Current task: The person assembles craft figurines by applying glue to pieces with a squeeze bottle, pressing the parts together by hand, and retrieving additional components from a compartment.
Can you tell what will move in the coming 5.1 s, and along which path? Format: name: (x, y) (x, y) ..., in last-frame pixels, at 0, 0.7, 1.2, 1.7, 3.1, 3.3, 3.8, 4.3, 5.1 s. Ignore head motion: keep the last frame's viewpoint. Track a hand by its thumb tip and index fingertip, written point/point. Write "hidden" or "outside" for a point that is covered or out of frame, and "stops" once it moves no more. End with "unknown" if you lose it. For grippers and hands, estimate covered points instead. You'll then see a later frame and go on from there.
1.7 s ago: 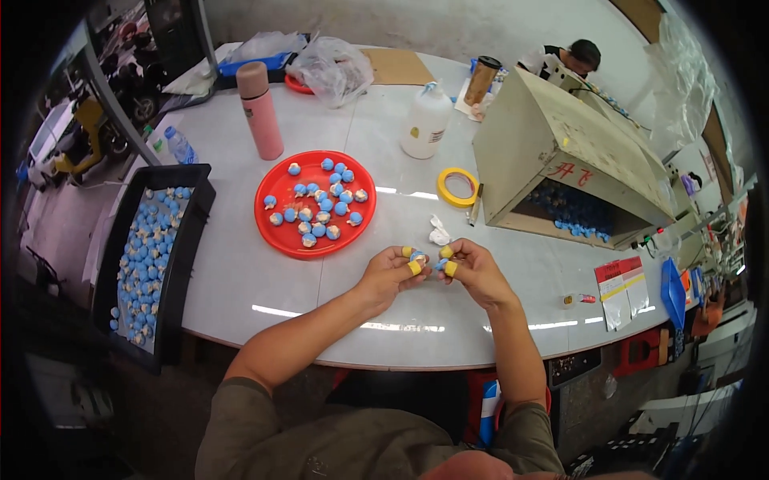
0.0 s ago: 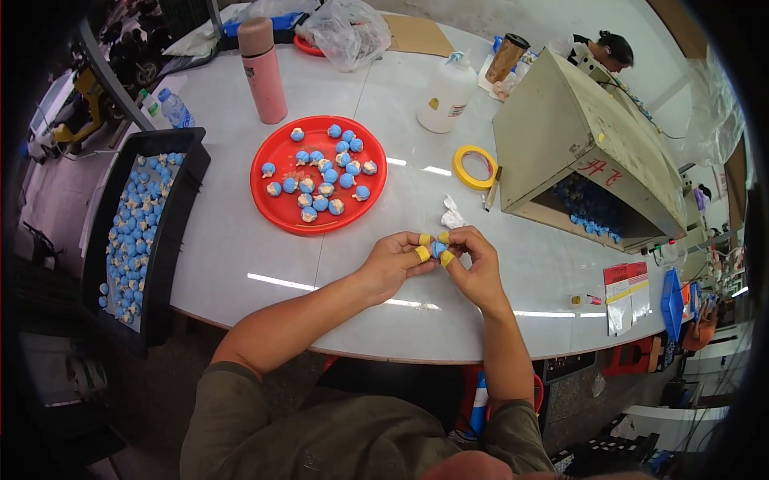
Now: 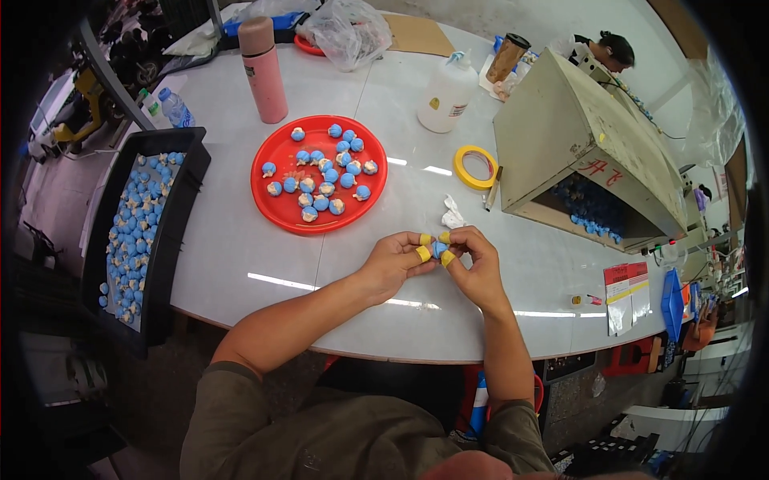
left hand: (428, 247)/(433, 241) (430, 248)/(433, 244) (425, 240)/(428, 247) (425, 242)/(424, 250) (423, 242)/(422, 250) (417, 233)/(416, 236) (424, 238)/(424, 228) (422, 246)/(422, 239) (421, 250)/(423, 242)
right hand: (447, 255)/(448, 240) (447, 255)/(449, 243) (430, 250)/(435, 249) (432, 249)/(434, 259) (435, 248)/(433, 258) (435, 240)/(432, 248) (441, 240)/(439, 234) (435, 253)/(434, 244) (438, 253)/(435, 245)

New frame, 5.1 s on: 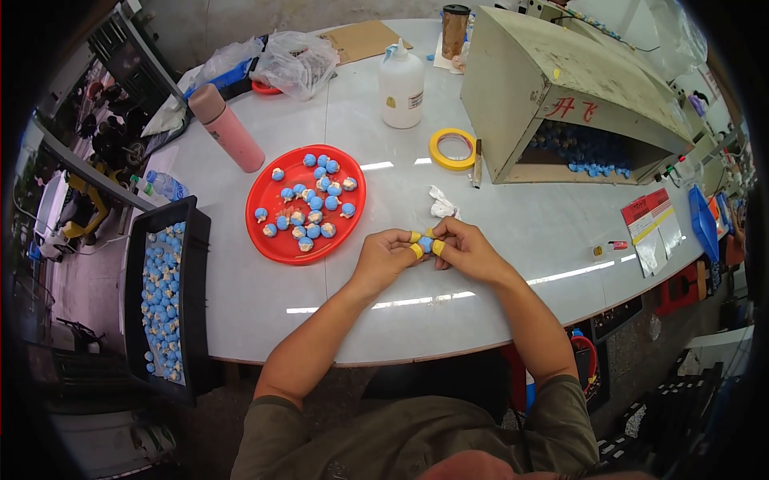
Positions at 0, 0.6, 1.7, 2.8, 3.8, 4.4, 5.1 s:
blue and cream figurine head: (425, 244) (425, 247) (423, 244) (420, 241) (325, 221) stops
blue and cream figurine head: hidden hidden hidden hidden hidden (479, 212) (421, 251)
left hand: (421, 247)/(423, 239) (421, 252)/(420, 245) (418, 245)/(421, 241) (418, 242)/(419, 239) (381, 219)/(399, 218) (416, 240)/(426, 237) (418, 248)/(426, 241)
right hand: (439, 246)/(434, 239) (438, 251)/(433, 246) (434, 245)/(429, 240) (429, 242)/(425, 240) (521, 165)/(530, 158) (478, 219)/(482, 203) (554, 255)/(580, 246)

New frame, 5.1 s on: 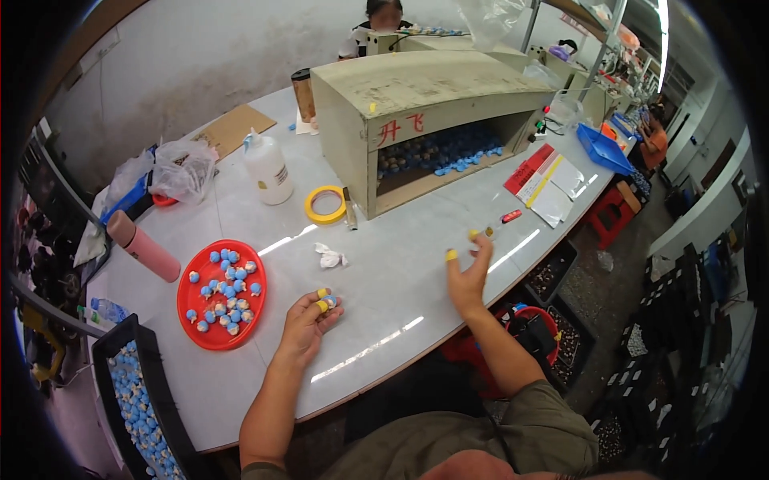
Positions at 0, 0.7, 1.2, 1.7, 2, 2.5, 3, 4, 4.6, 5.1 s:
blue and cream figurine head: (330, 301) (335, 304) (346, 310) (349, 312) (347, 310) (344, 308) (343, 307) (345, 308) (338, 301) (336, 301)
small translucent glue squeeze bottle: (490, 230) (365, 272) (371, 300) (368, 301) (368, 304) (370, 309) (369, 316) (373, 308) (418, 255) (504, 227)
left hand: (326, 299)/(331, 291) (330, 303)/(335, 296) (343, 310)/(348, 301) (347, 313)/(352, 303) (345, 311)/(350, 303) (342, 307)/(348, 301) (341, 306)/(347, 300) (343, 307)/(350, 302) (333, 304)/(339, 298) (337, 303)/(337, 293)
right hand: (451, 255)/(471, 236) (370, 278)/(366, 260) (365, 301)/(362, 290) (363, 305)/(360, 292) (361, 306)/(360, 295) (361, 312)/(361, 302) (361, 318)/(360, 307) (362, 311)/(362, 300) (414, 260)/(416, 244) (499, 224)/(509, 217)

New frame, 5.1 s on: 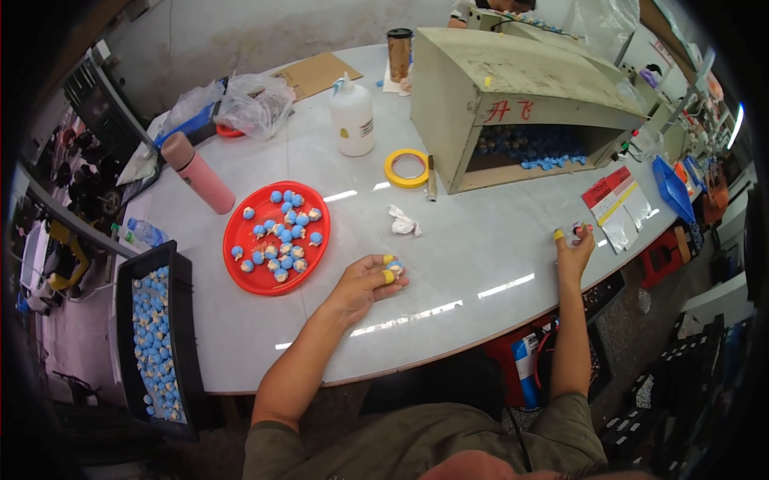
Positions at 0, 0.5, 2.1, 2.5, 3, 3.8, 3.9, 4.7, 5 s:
blue and cream figurine head: (395, 269) (394, 271) (373, 252) (387, 252) (392, 256) (397, 260) (397, 260) (394, 262) (395, 267)
small blue figurine piece: hidden hidden (381, 252) (395, 250) (399, 252) (402, 257) (402, 257) (397, 260) hidden
left hand: (396, 271)/(397, 260) (393, 272)/(394, 264) (374, 257)/(372, 249) (384, 253)/(383, 246) (385, 256)/(391, 248) (394, 261)/(394, 252) (394, 261)/(394, 252) (387, 254)/(396, 258) (388, 258)/(390, 262)
right hand: (567, 232)/(577, 228) (483, 171)/(481, 159) (388, 255)/(379, 245) (402, 256)/(396, 241) (404, 254)/(399, 239) (412, 260)/(401, 246) (412, 260)/(402, 246) (398, 258)/(402, 257) (395, 253)/(401, 264)

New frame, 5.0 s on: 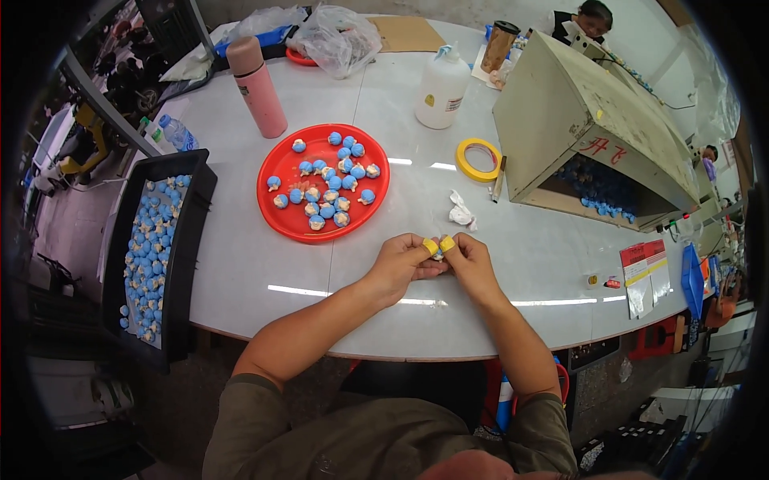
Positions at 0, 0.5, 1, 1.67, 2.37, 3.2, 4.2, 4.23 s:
right hand: (442, 240)/(443, 253) (446, 247)/(450, 258) (446, 248)/(450, 260) (448, 250)/(451, 260) (447, 240)/(447, 237) (447, 254)/(444, 246) stops

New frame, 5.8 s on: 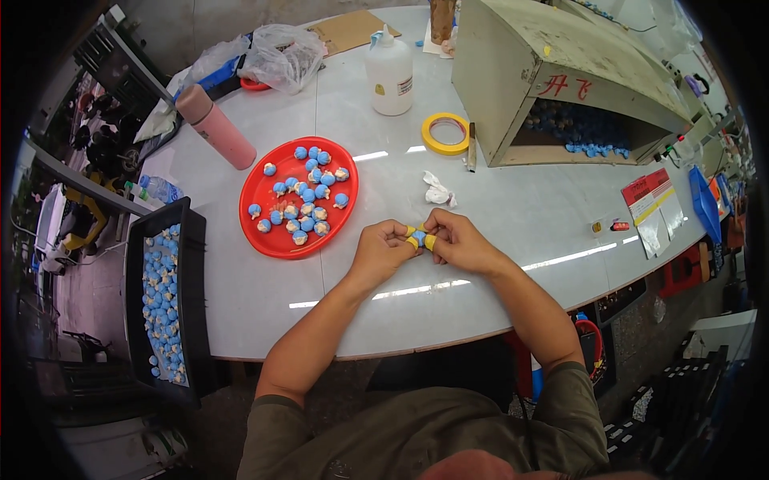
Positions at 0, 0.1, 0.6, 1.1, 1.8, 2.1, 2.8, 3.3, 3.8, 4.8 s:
blue and cream figurine head: (418, 236) (417, 236) (418, 233) (417, 235) (417, 231) (418, 229) (417, 226) (336, 195) hidden hidden
left hand: (416, 244)/(416, 235) (415, 243)/(415, 234) (413, 237)/(414, 228) (413, 236)/(415, 229) (412, 233)/(416, 227) (412, 232)/(416, 228) (411, 232)/(416, 226) (339, 200)/(358, 190) (381, 211)/(397, 209) (410, 224)/(422, 226)
right hand: (436, 242)/(427, 235) (435, 242)/(427, 234) (429, 234)/(425, 229) (427, 236)/(425, 231) (429, 231)/(424, 229) (431, 233)/(425, 228) (427, 231)/(424, 226) (438, 213)/(432, 202) (488, 172)/(488, 164) (503, 182)/(512, 173)

